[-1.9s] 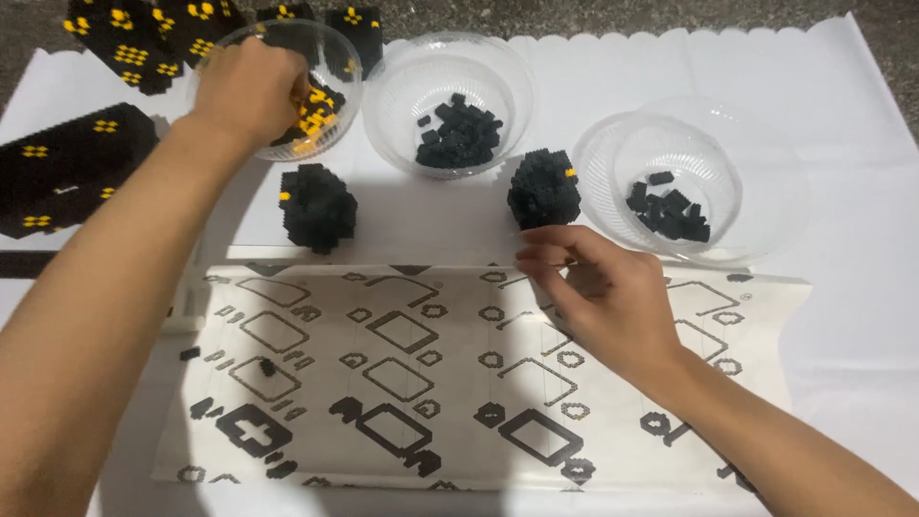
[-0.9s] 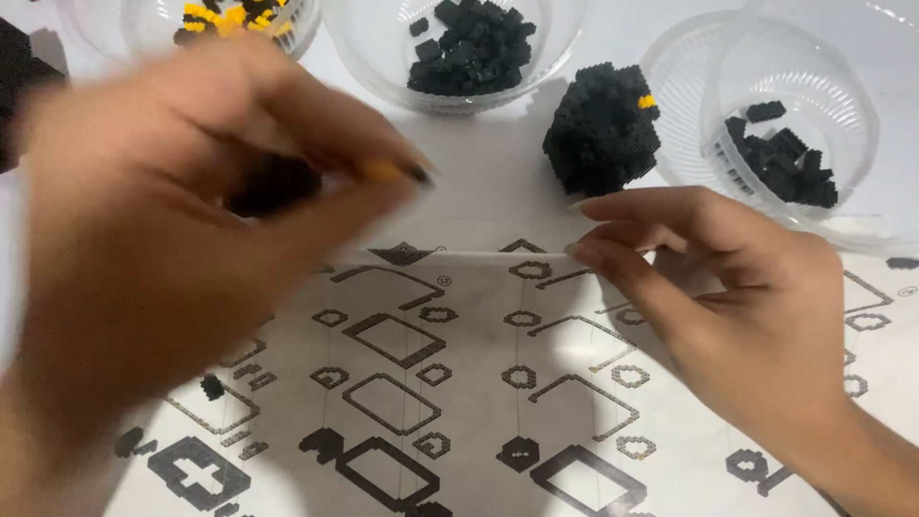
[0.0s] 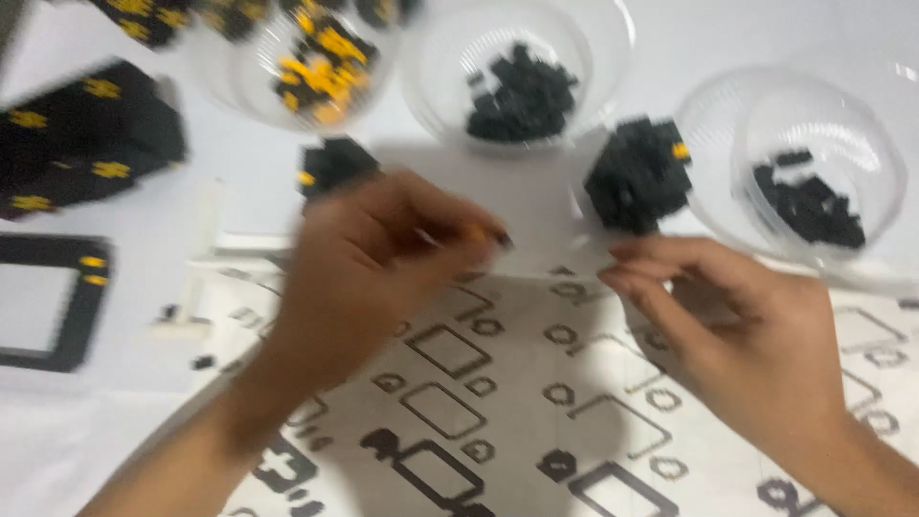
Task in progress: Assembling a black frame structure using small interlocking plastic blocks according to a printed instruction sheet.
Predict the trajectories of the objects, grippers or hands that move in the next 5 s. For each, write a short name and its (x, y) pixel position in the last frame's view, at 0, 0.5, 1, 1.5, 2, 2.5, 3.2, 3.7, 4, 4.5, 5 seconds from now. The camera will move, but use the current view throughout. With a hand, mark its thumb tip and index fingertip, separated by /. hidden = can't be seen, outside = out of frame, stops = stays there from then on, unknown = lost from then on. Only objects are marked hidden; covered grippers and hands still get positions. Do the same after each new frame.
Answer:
tiny yellow block: (475, 233) outside (294, 8) (294, 37) (313, 55) (322, 62) (307, 9) (570, 258) (575, 255) (551, 239) (546, 248)
tiny yellow block: hidden hidden hidden hidden hidden hidden hidden hidden (599, 259) (583, 294) (598, 287)
printed instruction sheet: (524, 414) (528, 383) (527, 366) (531, 358) (531, 399) (528, 399) (523, 397) (531, 408) stops
left hand: (471, 236)/(471, 228) (280, 7)/(300, 12) (290, 25)/(302, 24) (282, 43)/(300, 50) (289, 57)/(321, 63) (284, 61)/(317, 66) (307, 36)/(318, 23) (574, 265)/(556, 272) (572, 261)/(561, 269) (518, 243)/(532, 225) (544, 239)/(555, 232)
right hand: (618, 290)/(615, 263) (619, 293)/(614, 276) (621, 291)/(611, 272) (619, 288)/(605, 273) (622, 287)/(611, 279) (625, 274)/(613, 256) (625, 280)/(612, 258) (600, 283)/(580, 243) (608, 268)/(594, 265) (590, 303)/(581, 284) (588, 342)/(572, 323)

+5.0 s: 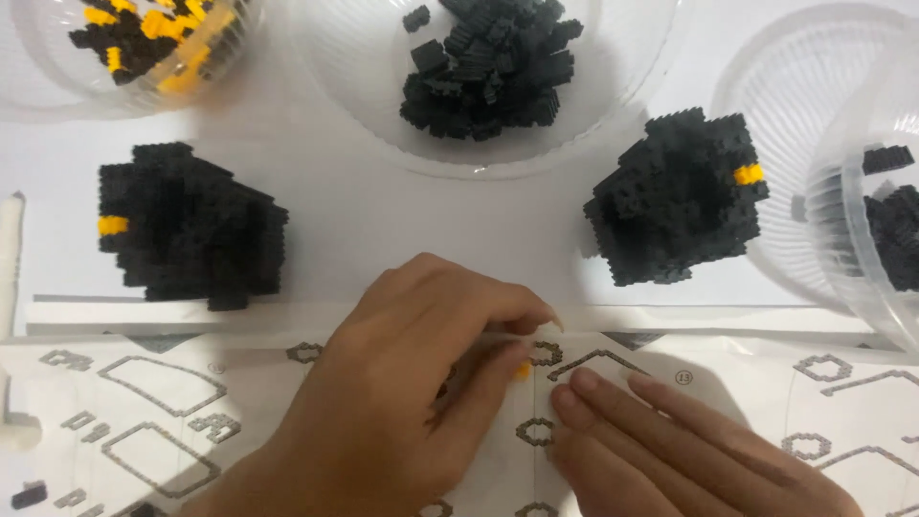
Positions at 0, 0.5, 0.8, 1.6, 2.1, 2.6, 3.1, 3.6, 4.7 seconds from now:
tiny yellow block: (521, 371) (512, 366) (505, 362) (590, 474) (606, 458) (607, 471) (606, 465) (607, 481) (576, 483)
tiny yellow block: (600, 395) (622, 379) (634, 369) (605, 382) (604, 407) (609, 451) (605, 444) (606, 459) (576, 461)
left hand: (520, 340)/(537, 327) (527, 368)/(545, 355) (520, 370)/(544, 322) (571, 456)/(566, 391) (579, 472)/(557, 437) (593, 490)/(562, 452) (599, 499)/(571, 452) (601, 513)/(582, 425) outside
right hand: (581, 471)/(559, 431) (615, 406)/(594, 389) (650, 391)/(624, 356) (631, 401)/(616, 358) (630, 433)/(621, 391) (626, 441)/(618, 397) (623, 434)/(611, 385) (627, 453)/(620, 400) (573, 495)/(546, 445)

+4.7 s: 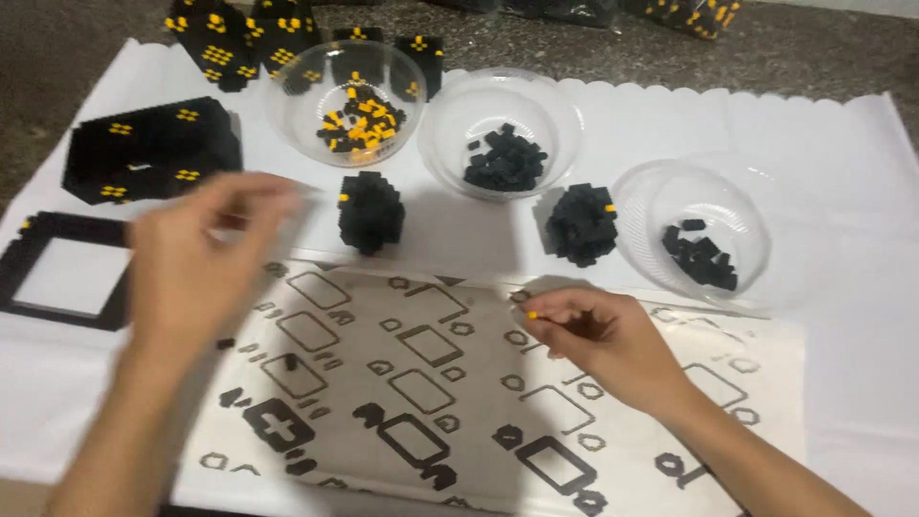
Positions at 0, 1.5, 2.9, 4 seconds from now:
small white plastic mallet: hidden (405, 393) (500, 372) (499, 367)
tiny yellow block: (533, 314) (514, 346) (526, 346) (528, 348)
tiny yellow block: (534, 314) (520, 344) (530, 346) (532, 348)
left hand: (292, 203)/(294, 190) outside/(418, 458) (483, 452)/(477, 415) (476, 452)/(474, 391)
right hand: (532, 329)/(521, 310) (529, 349)/(522, 336) (543, 360)/(551, 321) (543, 359)/(553, 323)

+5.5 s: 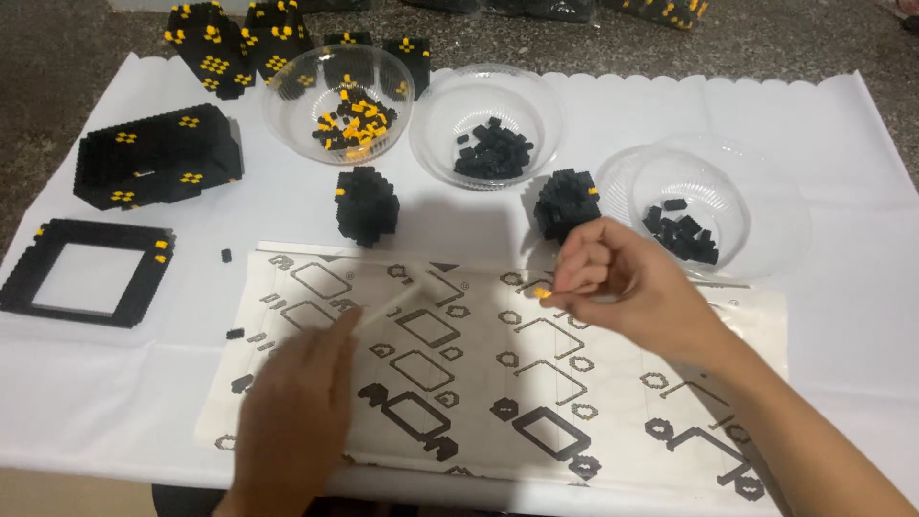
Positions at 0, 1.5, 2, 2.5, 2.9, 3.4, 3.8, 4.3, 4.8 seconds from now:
small white plastic mallet: (385, 306) (419, 324) (409, 333) (409, 333) (409, 333) (409, 333) (409, 333) hidden hidden
tiny yellow block: (541, 293) (561, 251) (548, 265) (556, 257) (554, 255) (550, 259) (552, 252) (549, 263) (548, 264)
tiny yellow block: (546, 293) (565, 253) (551, 267) (559, 261) (557, 260) (554, 259) (555, 254) (551, 263) (550, 264)
tiny black block: hidden hidden hidden hidden hidden (528, 247) (506, 235) (540, 263) (541, 263)
left hand: (355, 347)/(355, 307) (372, 358)/(364, 330) (325, 163)/(327, 165) (323, 101)/(349, 101) (329, 76)/(349, 65) (522, 256)/(525, 232) (506, 237)/(504, 215) (536, 267)/(527, 244) (537, 265)/(528, 244)
right hand: (562, 310)/(559, 267) (570, 269)/(559, 237) (555, 285)/(547, 259) (555, 279)/(555, 240) (553, 276)/(552, 242) (550, 280)/(546, 248) (567, 268)/(552, 247) (553, 278)/(557, 253) (551, 279)/(556, 256)

